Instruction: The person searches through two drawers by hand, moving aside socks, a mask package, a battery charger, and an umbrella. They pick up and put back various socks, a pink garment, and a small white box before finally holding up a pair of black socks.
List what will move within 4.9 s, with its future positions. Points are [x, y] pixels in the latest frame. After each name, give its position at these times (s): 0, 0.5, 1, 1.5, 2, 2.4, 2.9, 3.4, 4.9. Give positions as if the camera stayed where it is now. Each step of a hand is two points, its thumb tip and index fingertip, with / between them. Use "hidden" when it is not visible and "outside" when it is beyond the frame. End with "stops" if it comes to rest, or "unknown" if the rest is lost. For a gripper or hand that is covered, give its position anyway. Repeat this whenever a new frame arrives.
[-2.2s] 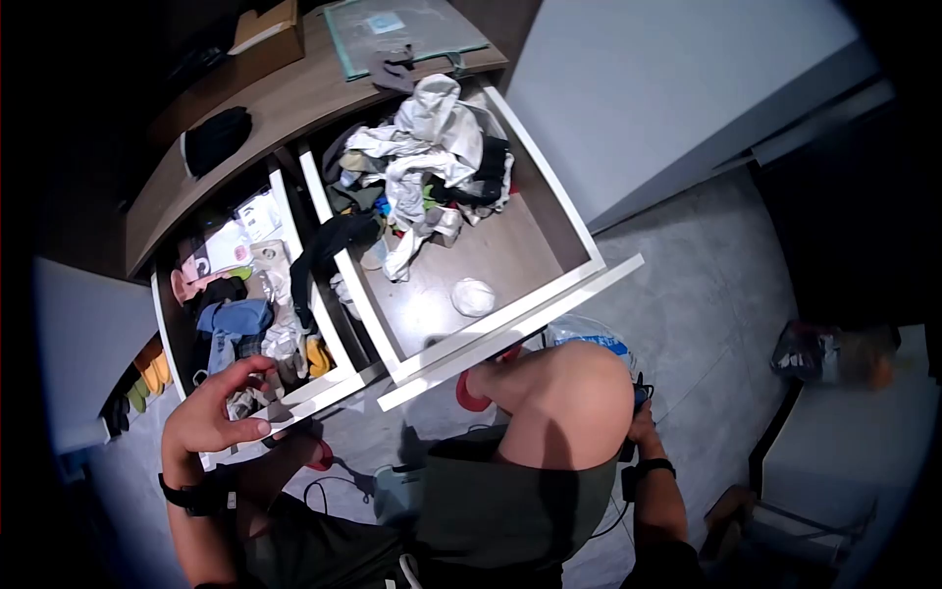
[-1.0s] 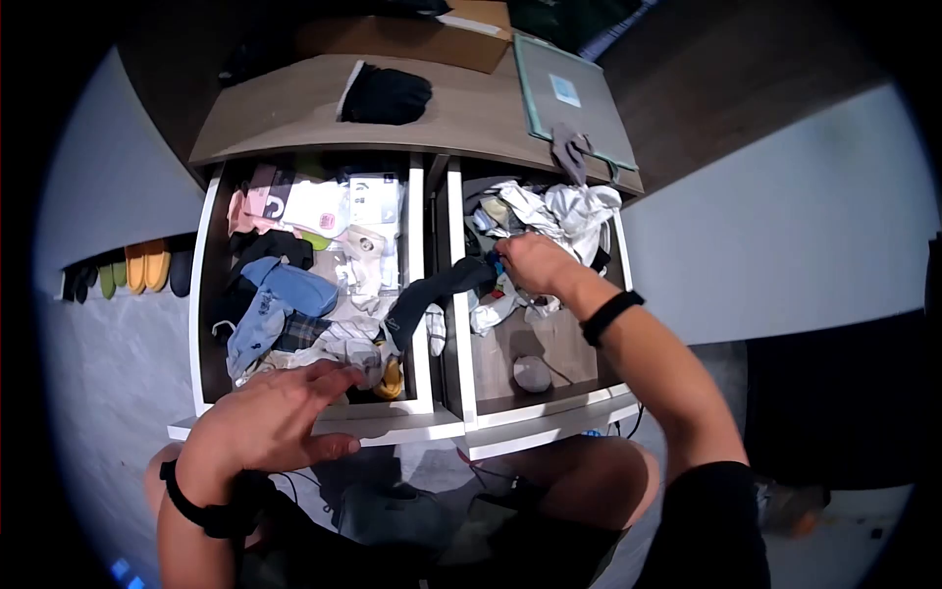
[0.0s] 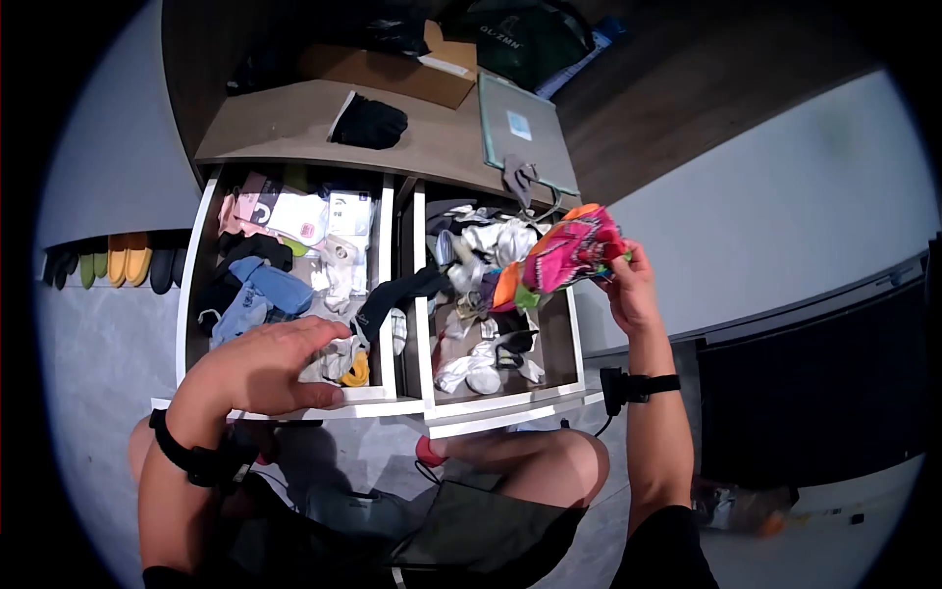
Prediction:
multicolored folding umbrella: [545, 265] [659, 341] [405, 405] [397, 257] [521, 85] [448, 127] stops
left hand: [336, 401]/[343, 335] [349, 408]/[359, 338] [421, 457]/[430, 337] [361, 349]/[372, 304] [353, 441]/[363, 397] [343, 459]/[346, 425] [366, 491]/[363, 468] [364, 495]/[360, 470] [351, 464]/[355, 444]
right hand: [611, 252]/[613, 242] [715, 283]/[698, 259] [476, 294]/[454, 287] [452, 351]/[434, 354] [552, 123]/[554, 136] [447, 162]/[463, 162] [324, 349]/[292, 305] [329, 258]/[331, 249] [312, 330]/[307, 298]

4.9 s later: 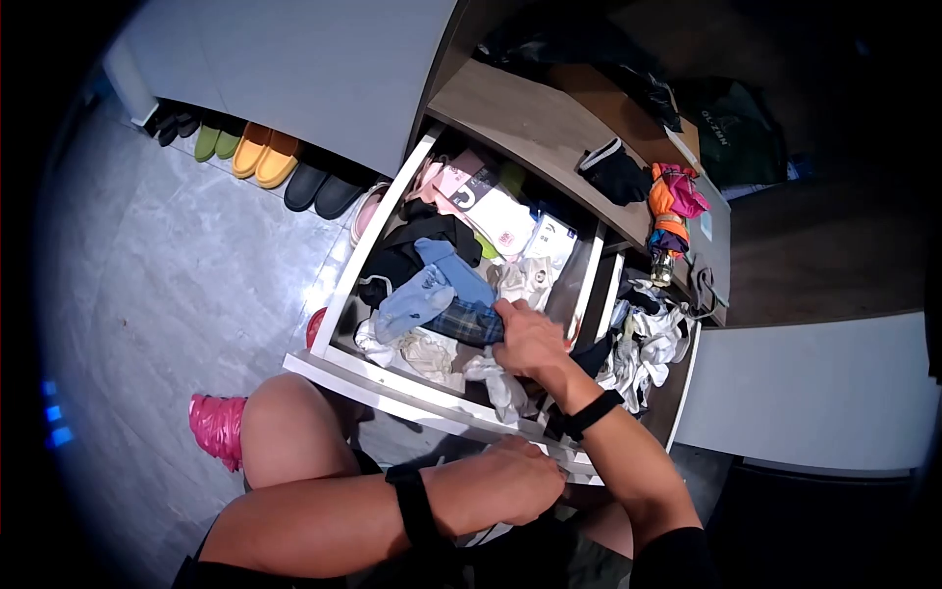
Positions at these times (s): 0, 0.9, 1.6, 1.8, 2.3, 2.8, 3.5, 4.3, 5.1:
dark plaid folding umbrella: [468, 322] [522, 350] [632, 243] [682, 214] [646, 197] stops
long dark sock: [592, 358] [592, 358] [592, 358] [592, 358] [592, 358] [587, 394] [591, 429] hidden hidden
left hand: [536, 504]/[539, 485] [521, 372]/[551, 309] [569, 342]/[613, 290] [553, 388]/[574, 343] [514, 441]/[526, 406] [512, 450]/[522, 413] [485, 474]/[494, 436] [497, 500]/[511, 465] [522, 494]/[526, 463]
right hand: [500, 349]/[501, 314] [578, 378]/[592, 328] [657, 332]/[665, 315] [675, 264]/[673, 275] [630, 242]/[651, 236] [596, 425]/[602, 384] outside [418, 333]/[414, 263] [499, 357]/[525, 343]

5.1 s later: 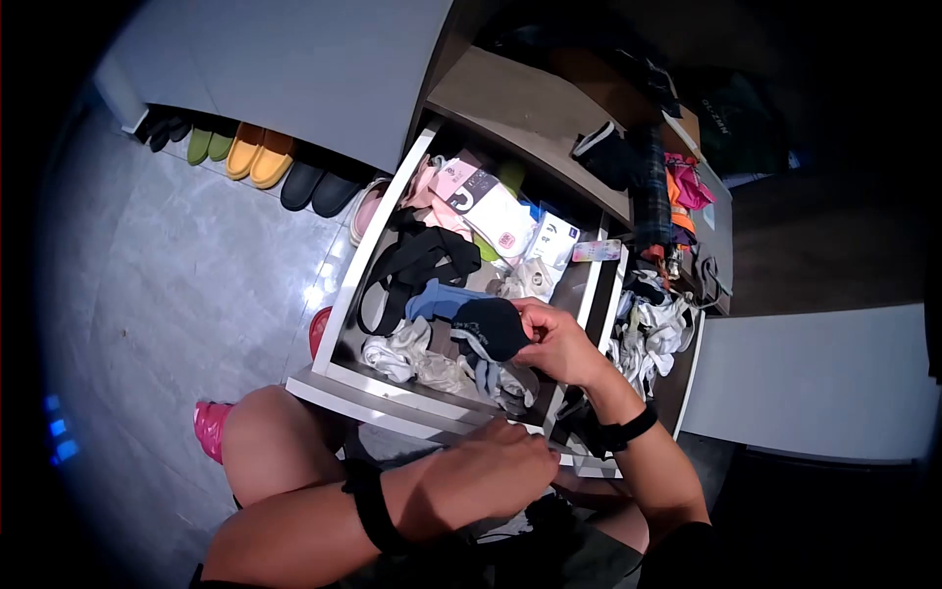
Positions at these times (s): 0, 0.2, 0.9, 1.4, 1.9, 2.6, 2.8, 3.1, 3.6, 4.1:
black sock bundle with white cuff: [605, 156] [605, 156] [604, 177] [567, 93] stops
rolled black socks with grey trim: [489, 328] [526, 336] [606, 156] [510, 61] stops
black strappy garment: [427, 258] [427, 258] [427, 258] [427, 258] [424, 258] [442, 311] stops
sock package with pink label: [487, 206] [487, 206] [487, 206] [487, 206] [487, 206] [481, 193] [464, 203] [449, 239] [443, 269] [443, 269]
small cream sock: hidden hidden hidden hidden hidden hidden hidden [453, 196] [453, 196] [427, 231]
left hand: [536, 495]/[538, 464] [546, 462]/[545, 444] [528, 436]/[544, 406] [519, 437]/[528, 412] [515, 432]/[526, 403] [525, 429]/[531, 396] [521, 426]/[529, 397] [522, 433]/[533, 406] [517, 436]/[523, 413] [519, 424]/[535, 391]
right hand: [508, 357]/[534, 343] [530, 371]/[535, 352] [614, 166]/[636, 170] [500, 182]/[504, 165] [448, 260]/[443, 244] [489, 203]/[517, 185] [479, 238]/[498, 204] [472, 281]/[480, 241] [481, 289]/[469, 275] [429, 241]/[433, 226]

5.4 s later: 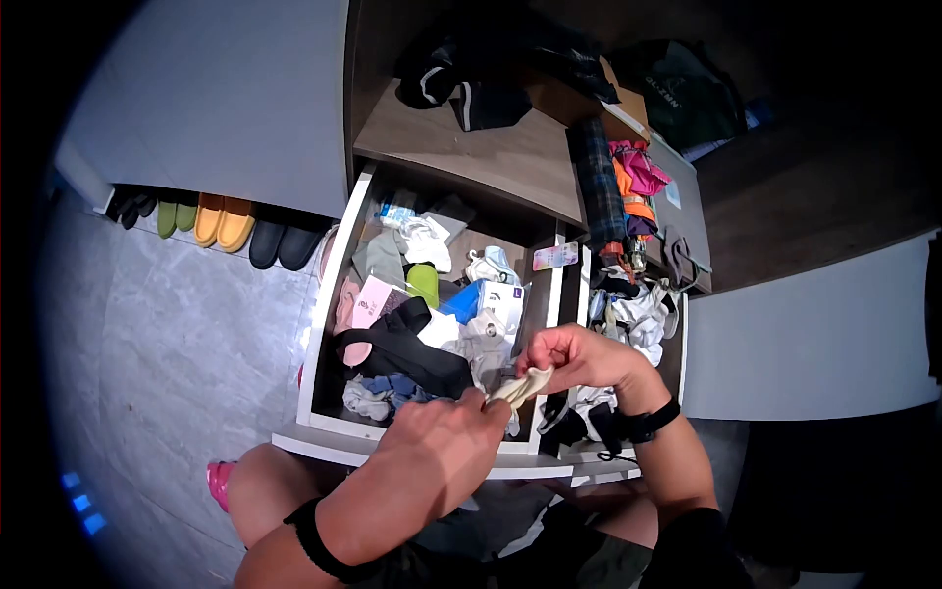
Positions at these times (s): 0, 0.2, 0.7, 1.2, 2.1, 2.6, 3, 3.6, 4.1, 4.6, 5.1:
white sock package with purple size label: [500, 308] [501, 305] [487, 347] [485, 319] stops
small cream sock: [521, 387] [485, 386] stops
pale blue and white sock: [493, 265] [493, 265] [493, 265] [493, 264] [467, 387] stops
white socks on a plastic hook: hidden hidden [475, 266] [475, 266] [481, 266] [525, 220] [503, 256] [503, 248] stops
crumpled white sock: [425, 241] [425, 241] [425, 241] [425, 241] [425, 241] [425, 241] [425, 241] [418, 237] [374, 385] stops
grey-green sock: [381, 256] [381, 256] [381, 256] [381, 256] [381, 256] [381, 256] [381, 256] [381, 256] [381, 256] [371, 241] [418, 387]
left hand: [472, 445]/[484, 421] [473, 467]/[484, 447] [472, 461]/[479, 445] [475, 458]/[482, 442] [474, 450]/[482, 426] [470, 446]/[482, 419] [471, 447]/[482, 420] [473, 448]/[481, 419] [481, 459]/[488, 431] [464, 443]/[473, 413] [487, 478]/[500, 452]
right hand: [538, 388]/[540, 372] [523, 322]/[521, 306] [498, 365]/[503, 344] [502, 281]/[499, 256] [488, 272]/[496, 254] [523, 232]/[529, 214] [521, 237]/[523, 225] [428, 263]/[426, 251] [450, 310]/[446, 310] [388, 239]/[385, 233] [456, 376]/[450, 379]

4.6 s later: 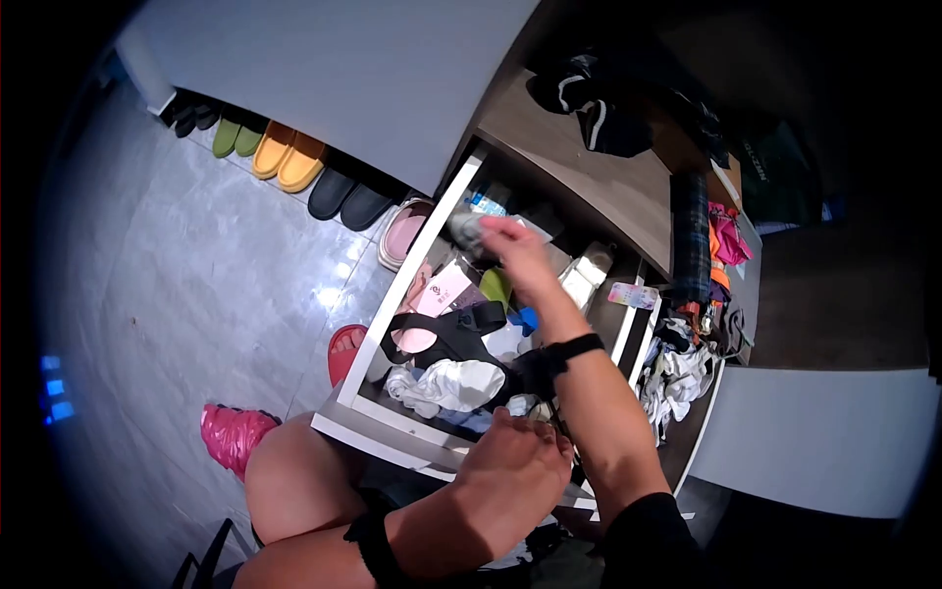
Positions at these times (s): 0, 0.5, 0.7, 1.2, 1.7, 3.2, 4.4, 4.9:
sock package with pink label: [459, 297] [459, 297] [459, 297] [519, 263] [526, 219] [494, 236] stops
grey-green sock: [469, 231] [479, 394] [479, 383] stops
dark socks with lime green toe: [495, 287] [495, 287] [495, 287] [495, 287] [495, 287] [546, 234] [489, 192] [489, 192]
dark socks with grey-blue toe: hidden hidden hidden hidden hidden hidden [537, 216] [520, 224]
left hand: [539, 470]/[551, 442] [553, 509]/[569, 485] [548, 494]/[560, 467] [545, 491]/[555, 465] [544, 489]/[557, 462] [546, 478]/[554, 454] [543, 477]/[552, 451] [548, 479]/[564, 452]
right hand: [486, 234]/[482, 225] [528, 396]/[520, 397] [527, 300]/[524, 293] [571, 306]/[578, 298] [555, 253]/[556, 243] [564, 255]/[579, 232] [559, 240]/[564, 218] [539, 251]/[539, 225]

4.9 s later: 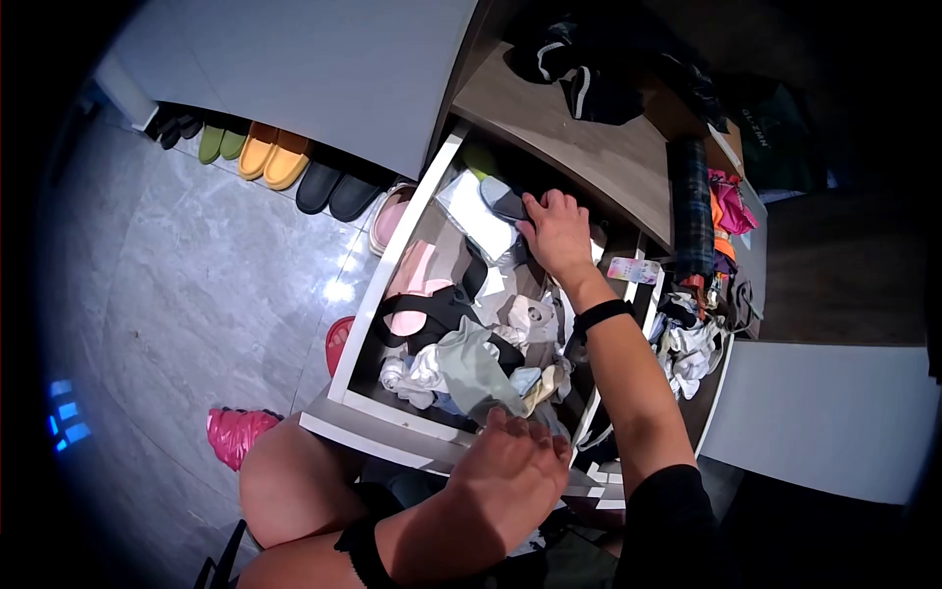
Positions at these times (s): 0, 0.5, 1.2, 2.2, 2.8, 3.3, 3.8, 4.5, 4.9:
white sock package with purple size label: hidden hidden [565, 293] [662, 334] [688, 363] [645, 287] [590, 250] [588, 263] [580, 270]
left hand: [540, 474]/[556, 444] [532, 475]/[542, 447] [541, 477]/[553, 449] [534, 491]/[540, 457] [624, 387]/[559, 314] [547, 491]/[550, 434] [538, 492]/[547, 438] [532, 499]/[542, 450] [529, 505]/[541, 469]
right hand: [529, 228]/[528, 201] [514, 228]/[524, 201] [546, 286]/[567, 268] [695, 330]/[713, 300] [705, 409]/[706, 370] [653, 304]/[673, 298] [576, 277]/[587, 283] [576, 311]/[601, 285] [493, 380]/[506, 338]

